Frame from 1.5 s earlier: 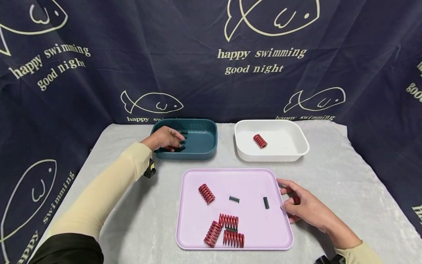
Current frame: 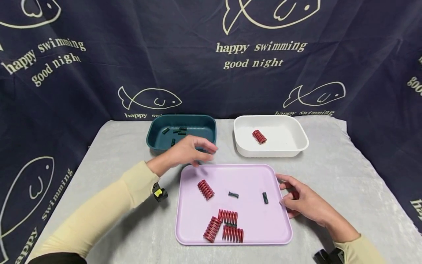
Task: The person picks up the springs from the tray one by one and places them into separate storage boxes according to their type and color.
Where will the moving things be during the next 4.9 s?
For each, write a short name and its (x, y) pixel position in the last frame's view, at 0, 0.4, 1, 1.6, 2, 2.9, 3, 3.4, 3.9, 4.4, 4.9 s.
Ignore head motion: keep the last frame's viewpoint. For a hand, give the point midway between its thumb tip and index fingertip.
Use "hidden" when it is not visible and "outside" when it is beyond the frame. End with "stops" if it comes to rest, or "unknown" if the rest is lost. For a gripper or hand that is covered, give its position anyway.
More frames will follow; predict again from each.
small dark green spring: (233, 194) (233, 194) (233, 194) (237, 195) (238, 193) (228, 164) (225, 159) (208, 142) (196, 142) (186, 143) (178, 143)
left hand: (219, 156) (232, 176) (241, 193) (244, 196) (244, 193) (234, 165) (231, 160) (214, 142) (194, 133) (187, 137) (184, 141)

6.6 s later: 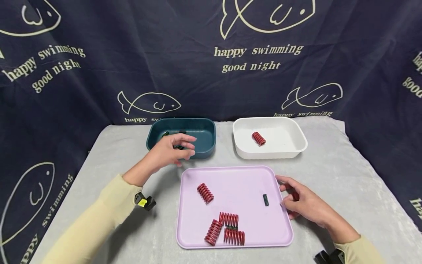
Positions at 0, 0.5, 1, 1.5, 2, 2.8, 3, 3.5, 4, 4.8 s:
left hand: (199, 148) (193, 166) (187, 183) (184, 192) stops
right hand: (283, 191) (284, 191) (284, 191) (283, 191) (283, 190) (262, 174) (252, 174) (232, 178) (211, 189) (208, 194)

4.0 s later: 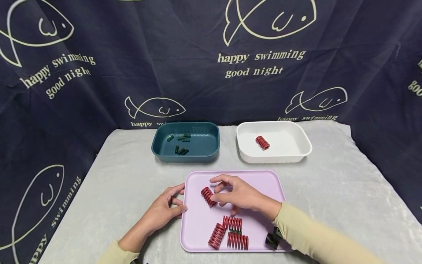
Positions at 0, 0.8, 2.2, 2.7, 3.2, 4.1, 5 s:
large red spring: (209, 197) (209, 196) (239, 160) (251, 149) (262, 142) (272, 141) (271, 143)
right hand: (215, 191) (211, 197) (243, 159) (256, 146) (266, 138) (274, 138) (277, 138)

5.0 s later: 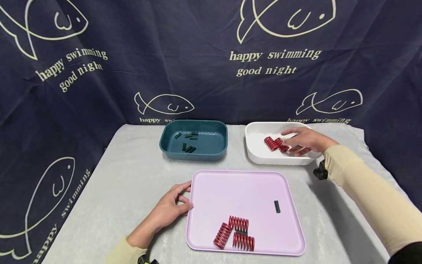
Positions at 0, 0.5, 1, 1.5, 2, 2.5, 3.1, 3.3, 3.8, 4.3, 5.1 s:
large red spring: (239, 223) (239, 223) (239, 223) (239, 223) (239, 223) (239, 223) (239, 223) (239, 223) (239, 223) (242, 217) (254, 182)
right hand: (287, 139) (290, 134) (278, 142) (266, 162) (255, 186) (247, 207) (242, 223) (242, 225) (243, 226) (244, 218) (259, 182)

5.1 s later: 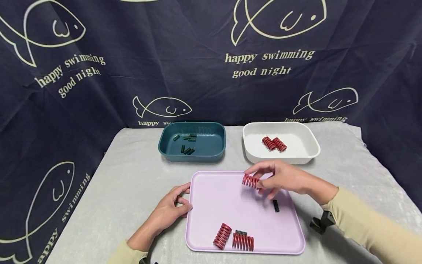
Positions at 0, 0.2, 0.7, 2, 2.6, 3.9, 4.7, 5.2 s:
large red spring: (252, 182) (255, 173) (259, 154) (256, 142) (257, 142) (253, 146) stops
right hand: (257, 181) (259, 172) (264, 151) (260, 139) (260, 141) (268, 147) (288, 174) (295, 190)

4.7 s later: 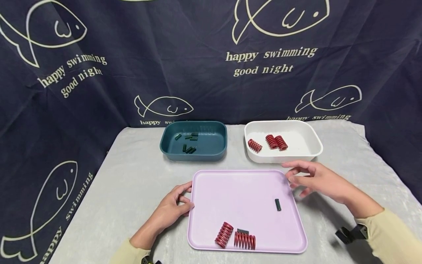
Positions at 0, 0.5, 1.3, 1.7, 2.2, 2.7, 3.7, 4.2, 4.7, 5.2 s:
small dark green spring: (278, 205) (278, 205) (278, 205) (278, 205) (278, 205) (278, 205) (278, 205) (278, 208) (273, 204) (258, 188)
left hand: (197, 195) (197, 194) (198, 195) (195, 190) (209, 181) (242, 188) (285, 204) (283, 209) (278, 206) (262, 190)
right hand: (290, 174) (297, 189) (296, 198) stops

